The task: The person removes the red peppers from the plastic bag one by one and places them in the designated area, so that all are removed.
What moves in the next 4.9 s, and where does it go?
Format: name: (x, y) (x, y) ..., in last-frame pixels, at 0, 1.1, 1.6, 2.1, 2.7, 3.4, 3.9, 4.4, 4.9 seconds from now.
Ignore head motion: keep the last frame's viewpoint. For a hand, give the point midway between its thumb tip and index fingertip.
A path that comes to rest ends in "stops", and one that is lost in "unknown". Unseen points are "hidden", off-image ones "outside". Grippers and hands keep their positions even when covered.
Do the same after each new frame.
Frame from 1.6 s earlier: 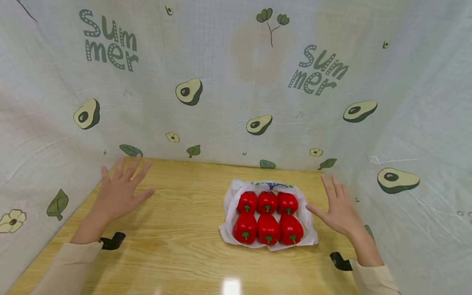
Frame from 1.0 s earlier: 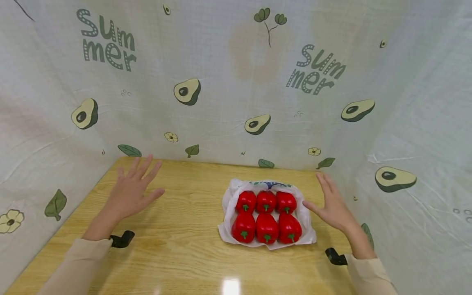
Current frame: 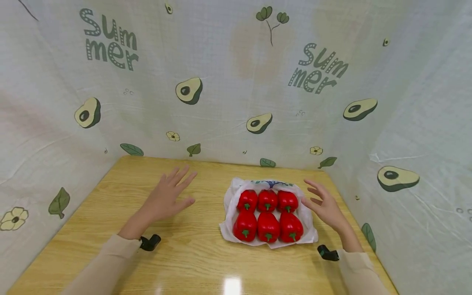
left hand: (193, 188) (230, 205) (242, 213) (248, 218) (250, 222) unknown
right hand: (306, 192) (303, 203) (302, 206) (305, 208) stops

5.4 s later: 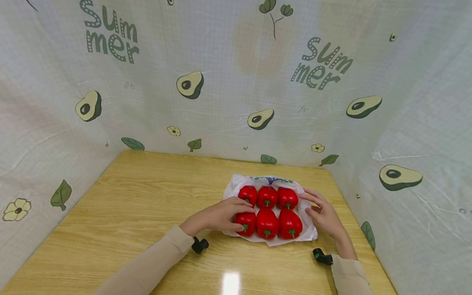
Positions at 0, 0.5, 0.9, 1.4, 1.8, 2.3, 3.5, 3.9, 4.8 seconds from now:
red bell pepper: (245, 222) (245, 222) (244, 220) (240, 211) (227, 196) (205, 188) (198, 180) stops
left hand: (250, 224) (250, 223) (250, 222) (246, 211) (230, 196) (208, 187) (201, 179) stops

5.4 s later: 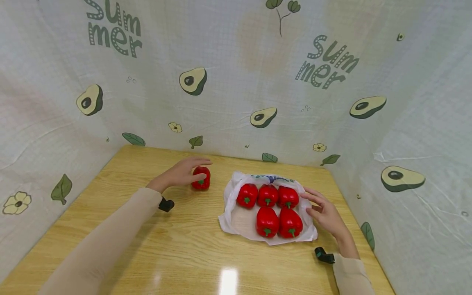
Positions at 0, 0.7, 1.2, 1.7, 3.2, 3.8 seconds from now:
left hand: (208, 171) (232, 182) (254, 205) (261, 216) (270, 224) (271, 226)

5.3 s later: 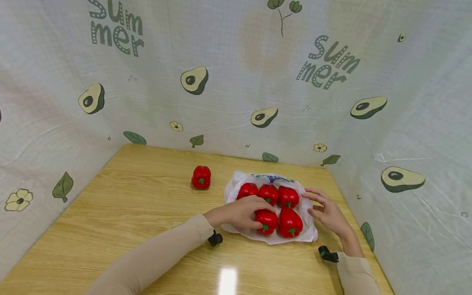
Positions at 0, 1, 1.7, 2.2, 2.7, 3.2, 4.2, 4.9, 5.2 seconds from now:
red bell pepper: (266, 221) (250, 198) (219, 175) (199, 167) (189, 165) (179, 165) (176, 173) stops
left hand: (271, 223) (254, 199) (221, 174) (200, 167) (189, 163) (180, 163) (176, 171) stops

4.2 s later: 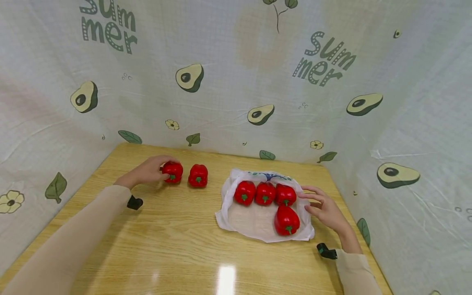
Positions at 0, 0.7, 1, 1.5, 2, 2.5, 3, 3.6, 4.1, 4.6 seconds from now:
left hand: (172, 170) (170, 172) (171, 170) (182, 167) (207, 177) (221, 186) (223, 188) (231, 195) (253, 205) (272, 215)

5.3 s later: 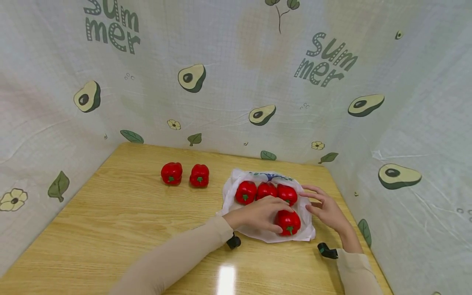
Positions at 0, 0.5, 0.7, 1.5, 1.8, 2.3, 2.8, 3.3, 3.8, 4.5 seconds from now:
red bell pepper: (288, 222) (288, 222) (289, 223) (288, 223) (286, 222) (276, 213) (258, 195) (233, 174) (207, 159) (182, 152)
left hand: (290, 225) (294, 227) (294, 227) (293, 226) (292, 225) (280, 215) (261, 198) (234, 178) (207, 161) (180, 152)

